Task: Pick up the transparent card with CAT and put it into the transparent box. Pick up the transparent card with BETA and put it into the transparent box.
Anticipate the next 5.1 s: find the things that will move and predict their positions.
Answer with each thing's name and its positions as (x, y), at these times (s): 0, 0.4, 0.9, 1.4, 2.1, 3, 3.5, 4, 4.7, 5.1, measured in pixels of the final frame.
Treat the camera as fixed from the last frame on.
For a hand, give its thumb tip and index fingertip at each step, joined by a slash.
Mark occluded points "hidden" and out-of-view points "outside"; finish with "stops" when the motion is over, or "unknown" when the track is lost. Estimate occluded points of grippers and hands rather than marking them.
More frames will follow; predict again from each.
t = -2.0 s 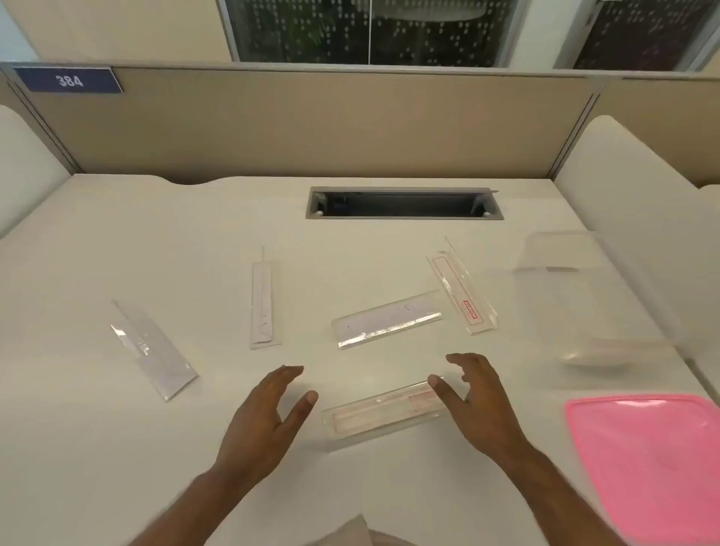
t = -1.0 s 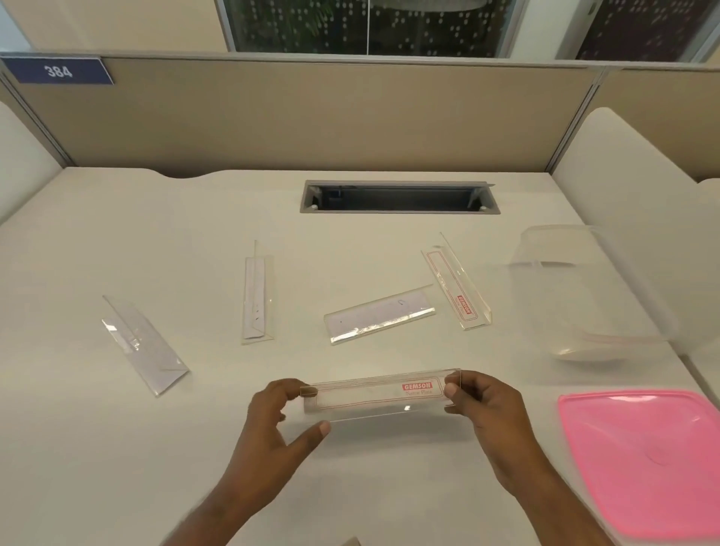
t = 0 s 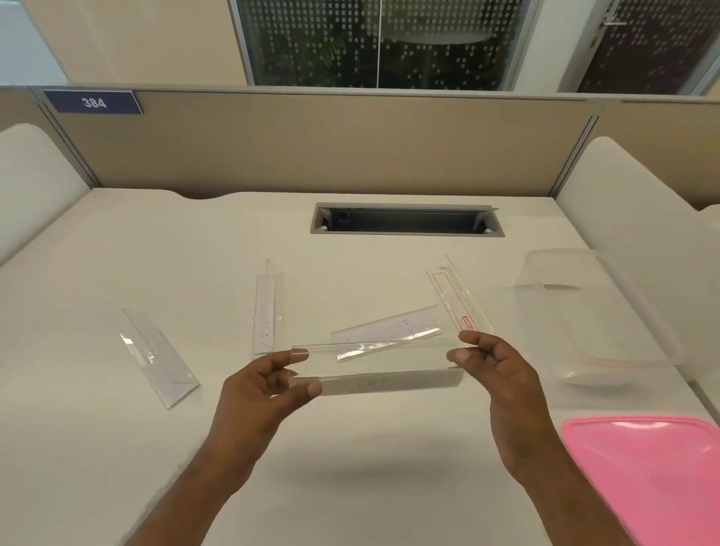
transparent card labeled CAT: (378, 369) (363, 368) (356, 356) (366, 347) (375, 343) (493, 307) (641, 288) (595, 308) (566, 318) (562, 311)
left hand: (325, 393)/(309, 353) (298, 363)/(300, 350) (280, 357)/(291, 349) (275, 352)/(286, 345) (290, 344)/(296, 339) (373, 387)/(368, 381) (439, 386)/(406, 346) (432, 384)/(407, 346) stops
right hand: (454, 353)/(457, 336) (444, 359)/(448, 326) (442, 343)/(449, 313) (455, 327)/(462, 302) (460, 328)/(474, 291) (524, 353)/(539, 303) (635, 321)/(684, 299) (586, 330)/(618, 306) (562, 345)/(573, 339) (564, 315)/(571, 316)

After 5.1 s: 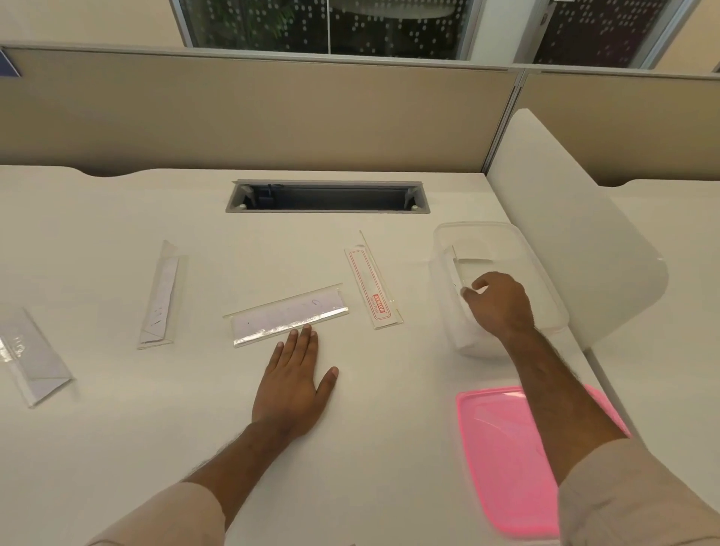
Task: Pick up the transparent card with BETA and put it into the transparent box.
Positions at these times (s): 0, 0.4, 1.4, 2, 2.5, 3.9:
transparent card labeled BETA: (372, 284) (372, 284) (391, 289) (351, 317) (351, 328) (289, 321)
left hand: (330, 366)/(309, 326) (331, 366)/(309, 326) (326, 354)/(308, 323) (286, 291)/(275, 265) (270, 323)/(281, 322) (264, 280)/(274, 280)
right hand: (464, 289)/(473, 290) (416, 284)/(417, 282) (431, 328)/(433, 344) (415, 341)/(409, 340) (424, 336)/(414, 321) (365, 292)/(353, 303)

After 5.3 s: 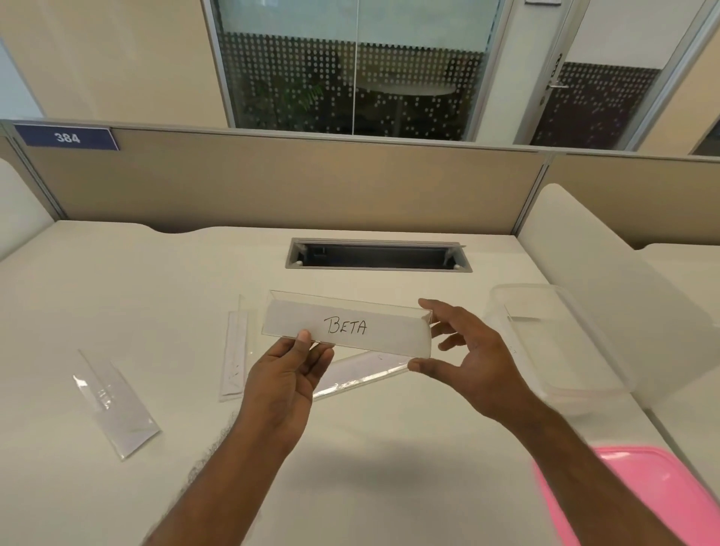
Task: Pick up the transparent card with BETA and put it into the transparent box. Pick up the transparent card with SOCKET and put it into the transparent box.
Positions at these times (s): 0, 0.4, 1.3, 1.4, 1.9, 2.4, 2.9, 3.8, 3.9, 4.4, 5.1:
transparent card labeled BETA: (348, 324) (381, 322) (451, 317) (454, 319) (456, 325) (488, 327) (560, 303) (568, 339) (561, 338) (545, 349) (543, 348)
left hand: (308, 332)/(316, 330) (344, 341)/(345, 340) (418, 350)/(392, 286) (415, 355)/(393, 291) (416, 364)/(394, 300) (415, 375)/(394, 323) (428, 419)/(395, 381) (428, 424)/(395, 382) (428, 424)/(395, 382) (428, 423)/(395, 381) (415, 422)/(388, 380)
right hand: (411, 361)/(422, 300) (457, 351)/(456, 298) (540, 344)/(525, 287) (544, 345)/(530, 287) (551, 353)/(533, 297) (563, 358)/(554, 301) (594, 336)/(618, 297) (585, 372)/(611, 344) (584, 376)/(607, 348) (576, 385)/(580, 368) (562, 337)/(569, 331)

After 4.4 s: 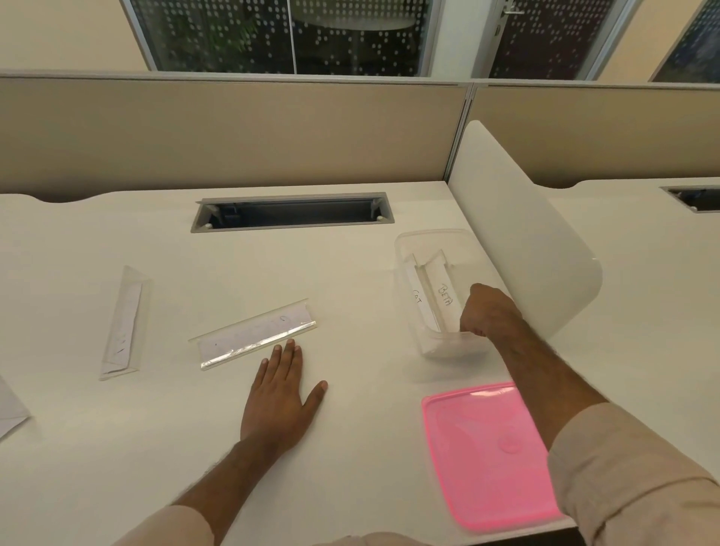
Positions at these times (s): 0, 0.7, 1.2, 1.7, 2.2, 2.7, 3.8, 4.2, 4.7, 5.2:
transparent card labeled SOCKET: (255, 333) (255, 333) (255, 333) (248, 335) (246, 336) (279, 313) (310, 299) (289, 300) (275, 298) (279, 292)
left hand: (319, 380)/(292, 342) (308, 380)/(283, 341) (199, 348)/(184, 330) (197, 345)/(198, 328) (195, 334)/(207, 327) (225, 315)/(201, 289) (257, 354)/(256, 328) (232, 357)/(224, 324) (206, 355)/(194, 299) (205, 345)/(189, 272)
right hand: (469, 329)/(472, 312) (449, 283)/(458, 276) (346, 297)/(340, 300) (296, 306)/(284, 297) (280, 315)/(269, 310) (307, 305)/(296, 299) (314, 317)/(313, 314) (314, 322)/(330, 289) (342, 308)/(346, 249) (346, 312)/(352, 247)

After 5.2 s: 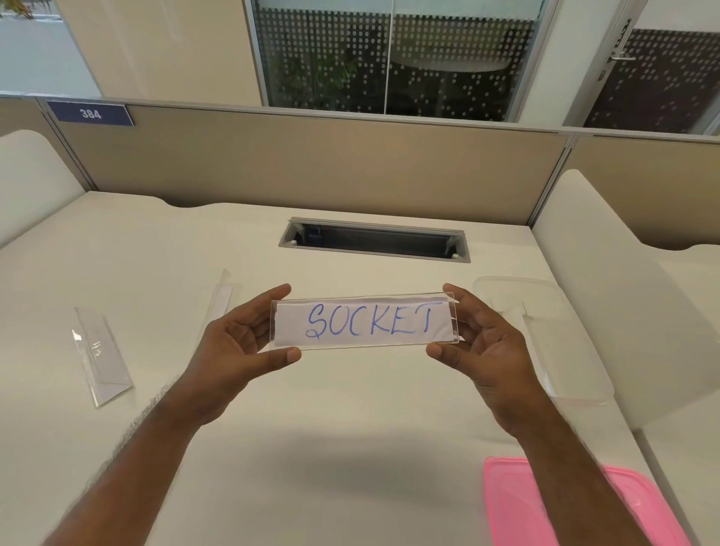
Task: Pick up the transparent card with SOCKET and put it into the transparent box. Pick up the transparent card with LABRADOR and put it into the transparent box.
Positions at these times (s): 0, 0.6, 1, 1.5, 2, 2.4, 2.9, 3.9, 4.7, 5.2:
transparent card labeled SOCKET: (366, 321) (373, 321) (376, 323) (409, 321) (537, 308) (570, 327) (537, 338) hidden (526, 349) (526, 349)
transparent card labeled LABRADOR: (219, 302) (219, 302) (219, 302) (219, 302) (219, 302) (219, 302) (219, 302) (219, 302) (199, 303) (223, 314)
left hand: (295, 359)/(290, 288) (302, 356)/(297, 284) (307, 356)/(301, 285) (339, 358)/(333, 313) (359, 370)/(336, 335) (358, 371)/(335, 337) (357, 372)/(335, 336) (307, 349)/(297, 325) (200, 345)/(202, 360) (208, 357)/(211, 356)
right hand: (429, 353)/(442, 289) (441, 356)/(457, 288) (449, 361)/(458, 295) (471, 366)/(481, 307) (562, 348)/(603, 312) (581, 357)/(623, 325) (540, 382)/(581, 355) (467, 319)/(482, 303) (284, 327)/(289, 309) (300, 318)/(301, 287)

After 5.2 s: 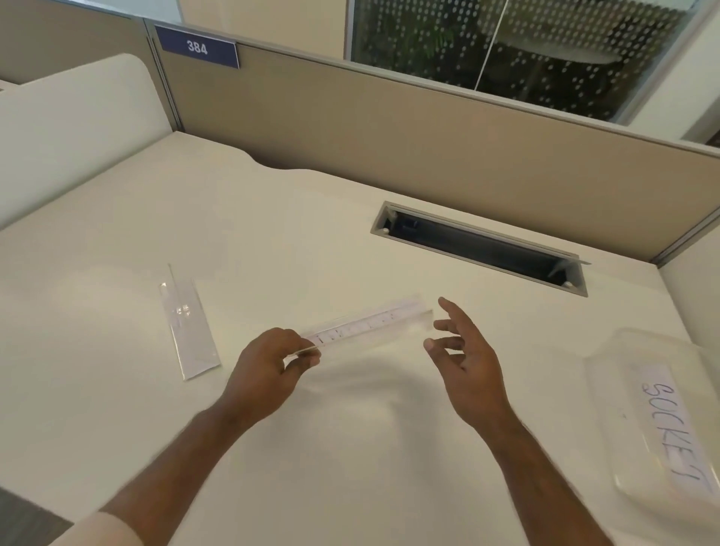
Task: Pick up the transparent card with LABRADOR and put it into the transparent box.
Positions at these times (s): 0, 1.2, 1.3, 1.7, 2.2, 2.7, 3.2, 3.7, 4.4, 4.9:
transparent card labeled LABRADOR: (360, 326) (412, 366) (412, 363) (420, 381) (424, 378) (443, 377) (462, 368) (493, 356) (577, 379) outside
left hand: (311, 357)/(316, 357) (345, 391)/(350, 355) (345, 398)/(347, 348) (354, 418)/(352, 352) (357, 384)/(350, 329) (362, 394)/(364, 340) (368, 390)/(377, 323) (396, 374)/(408, 303) (429, 369)/(410, 304) (425, 386)/(398, 336)
right hand: (428, 341)/(437, 305) (504, 402)/(501, 393) (505, 409)/(502, 388) (540, 383)/(509, 355) (529, 389)/(509, 354) (543, 431)/(540, 360) (564, 441)/(588, 352) (603, 430)/(634, 341) (679, 459)/(709, 381) outside

